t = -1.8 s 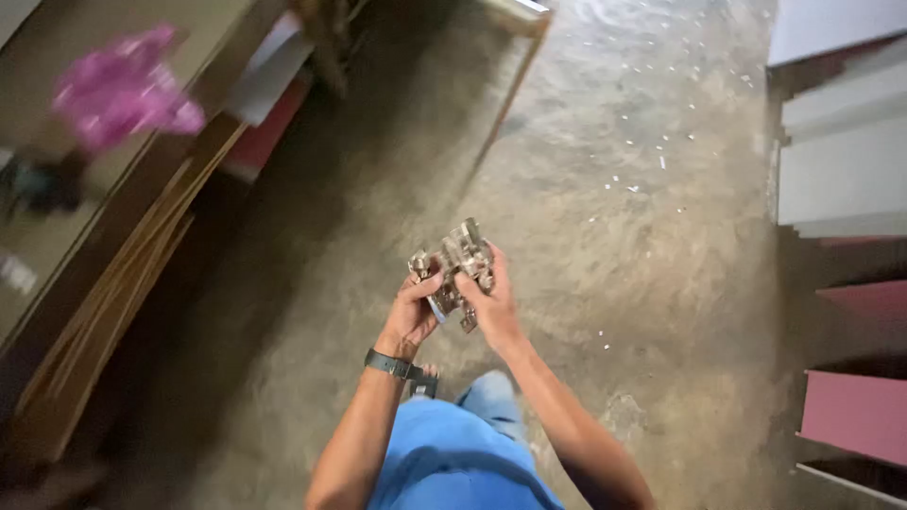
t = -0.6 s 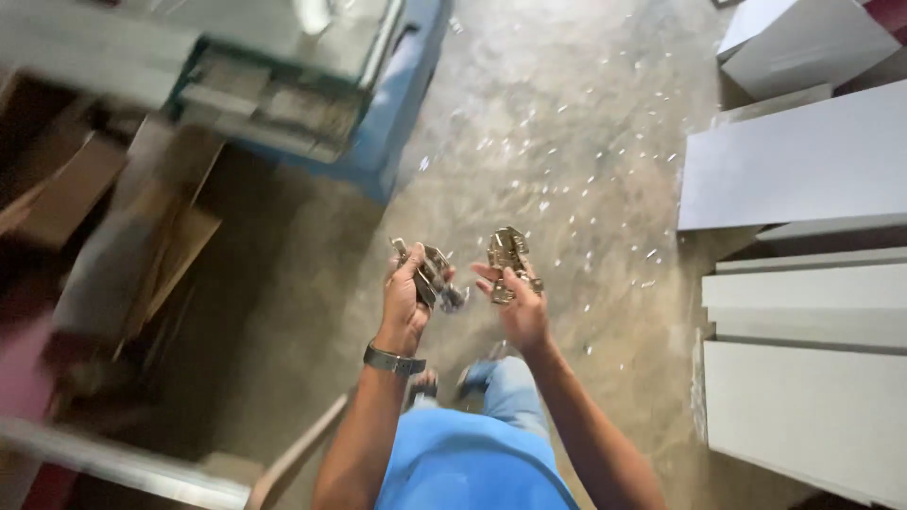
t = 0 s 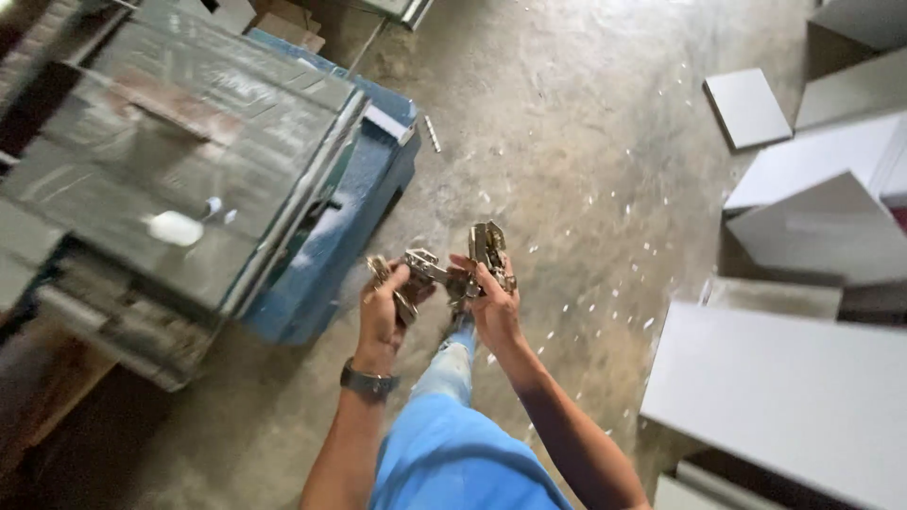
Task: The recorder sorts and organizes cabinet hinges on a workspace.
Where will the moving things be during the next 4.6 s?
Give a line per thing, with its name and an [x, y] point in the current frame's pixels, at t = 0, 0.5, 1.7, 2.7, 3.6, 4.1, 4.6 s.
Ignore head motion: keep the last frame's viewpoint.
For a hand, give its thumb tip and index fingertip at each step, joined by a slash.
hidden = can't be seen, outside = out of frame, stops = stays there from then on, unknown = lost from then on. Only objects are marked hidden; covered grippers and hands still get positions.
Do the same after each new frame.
metal cabinet hinge: [422, 269] [598, 15] outside outside outside outside outside
metal cabinet hinge: [488, 255] outside outside outside outside outside outside
left hand: [403, 267]/[407, 255] [587, 2]/[599, 8] outside outside outside outside outside
right hand: [483, 266]/[481, 247] outside outside outside outside outside outside

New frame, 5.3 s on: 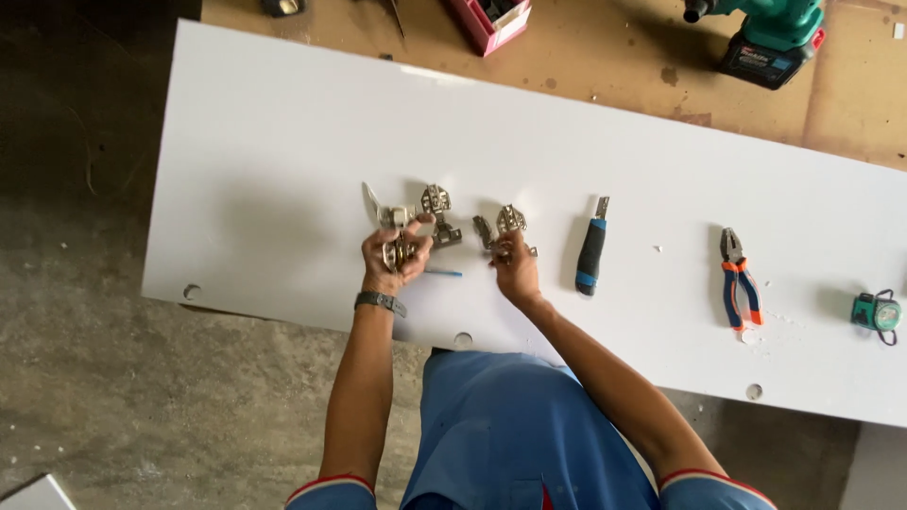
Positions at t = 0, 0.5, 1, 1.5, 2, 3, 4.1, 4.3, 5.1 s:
metal cabinet hinge: [395, 237] [398, 187] stops
orange and blue pliers: [737, 278] [737, 278] [737, 278] [737, 278] [737, 278] [744, 298] [545, 322] [558, 325] [533, 326]
small black plastic ring piece: hidden hidden hidden hidden hidden [587, 361] [466, 323] [466, 322] hidden
left hand: [395, 232]/[427, 221] [415, 199]/[386, 186] [471, 83]/[459, 36] [487, 9]/outside outside [584, 354]/[586, 358] [460, 335]/[460, 321] [462, 332]/[464, 327] [464, 341]/[459, 326]
right hand: [497, 251]/[502, 243] [512, 274]/[497, 242] [555, 236]/[550, 216] [549, 224]/[552, 216] [546, 219]/[552, 210] [745, 327]/[725, 319] [580, 359]/[561, 329] [591, 373]/[573, 335] [578, 360]/[551, 330]

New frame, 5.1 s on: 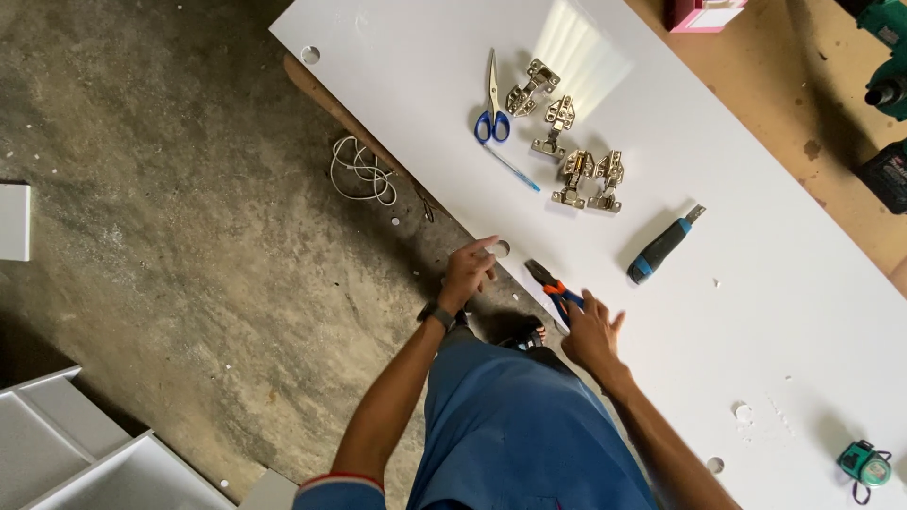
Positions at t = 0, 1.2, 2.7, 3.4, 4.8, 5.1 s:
metal cabinet hinge: [556, 126] [556, 126] [482, 257] [493, 251] [504, 197] [507, 199]
orange and blue pliers: [554, 289] [519, 270] [588, 265] [589, 265] [590, 287] [594, 283]
left hand: [494, 255]/[497, 241] [475, 257]/[481, 264] [486, 256]/[484, 258] [499, 246]/[479, 269] [478, 205]/[479, 191] [533, 235]/[535, 218]
right hand: [576, 339]/[568, 301] [544, 306]/[543, 290] [584, 298]/[602, 281] [588, 300]/[604, 283] [605, 298]/[591, 313] [591, 309]/[578, 301]

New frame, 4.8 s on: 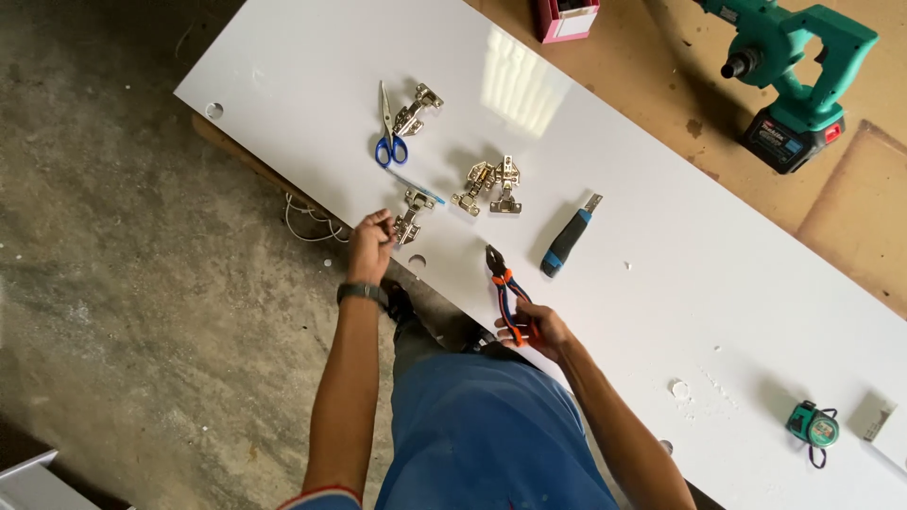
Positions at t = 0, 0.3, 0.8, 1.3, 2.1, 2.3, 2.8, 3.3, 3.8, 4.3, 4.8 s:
orange and blue pliers: [506, 289] [493, 283] [479, 288] [448, 285] [550, 339] [586, 384] [642, 388] [625, 359] [688, 388] [747, 373] [760, 386]
small black plastic ring piece: hidden [421, 240] [425, 265] [415, 276] [531, 354] [553, 352] [604, 347] [650, 342] [641, 327] [650, 319] [660, 310]
left hand: [386, 227]/[387, 213] [419, 246]/[419, 229] [425, 270]/[430, 253] [410, 277]/[422, 280] [522, 362]/[517, 355] [569, 343]/[572, 338] [640, 335]/[646, 328] [648, 350]/[646, 344] [645, 322]/[632, 323] [661, 313]/[661, 304] [664, 319]/[641, 299]
right hand: [522, 298]/[512, 314] [495, 309]/[484, 303] [498, 349]/[475, 323] [451, 350]/[440, 318] [544, 347]/[542, 360] [563, 426]/[532, 375] [628, 426]/[594, 379] [619, 397]/[597, 369] [684, 433]/[665, 354] [724, 405]/[729, 335] [770, 421]/[739, 332]

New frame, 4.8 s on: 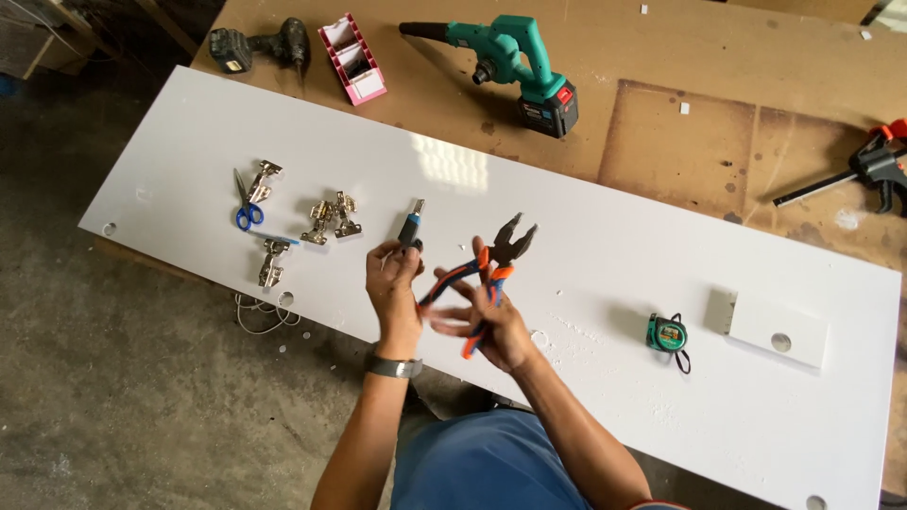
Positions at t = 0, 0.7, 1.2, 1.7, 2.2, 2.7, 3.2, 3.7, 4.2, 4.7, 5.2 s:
orange and blue pliers: [489, 275] [461, 272] [447, 277] [442, 280] [442, 282] [456, 283] [473, 285] [466, 270] [451, 277] [439, 287] [453, 284]
small black plastic ring piece: [414, 246] [434, 249] [421, 260] [410, 268] [414, 269] [421, 264] [413, 260] [435, 252] [419, 263] [407, 271] [413, 271]
left hand: [412, 250]/[401, 244] [429, 258]/[427, 254] [416, 265]/[416, 266] [410, 270]/[406, 271] [412, 271]/[411, 270] [417, 266]/[422, 258] [405, 256]/[411, 256] [428, 253]/[434, 249] [419, 260]/[421, 268] [410, 271]/[407, 276] [408, 268]/[410, 268]
right hand: [479, 292]/[479, 244] [471, 324]/[478, 264] [474, 324]/[475, 257] [471, 318]/[460, 270] [472, 321]/[462, 286] [463, 342]/[451, 311] [469, 324]/[465, 317] [484, 313]/[491, 253] [478, 313]/[480, 254] [463, 316]/[459, 275] [455, 329]/[449, 300]

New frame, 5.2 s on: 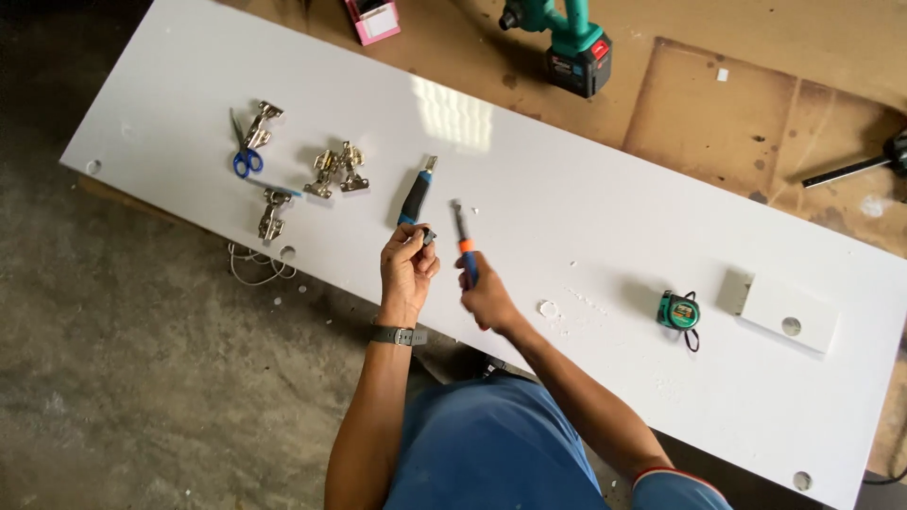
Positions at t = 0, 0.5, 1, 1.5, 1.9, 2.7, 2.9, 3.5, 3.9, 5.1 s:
orange and blue pliers: [465, 251] [507, 265] [466, 277] [459, 265] [484, 281] [479, 281] [482, 280] [481, 277] [435, 262] [284, 262]
small black plastic ring piece: [427, 235] [396, 251] [341, 254] [294, 267] [296, 254] stops
left hand: [421, 232]/[424, 232] [379, 242]/[404, 244] [334, 253]/[350, 249] [304, 260]/[308, 255] [302, 249]/[296, 259] [302, 260]/[300, 255] [308, 266]/[297, 258] [309, 265]/[301, 261] [323, 268]/[275, 269] [338, 271]/[327, 261]
right hand: [465, 297]/[460, 266] [497, 298]/[513, 276] [456, 306]/[454, 279] [446, 286]/[444, 267] [470, 299]/[471, 285] [468, 303]/[467, 287] [473, 305]/[469, 287] [467, 298]/[466, 285] [429, 267]/[439, 252] [301, 274]/[304, 256]

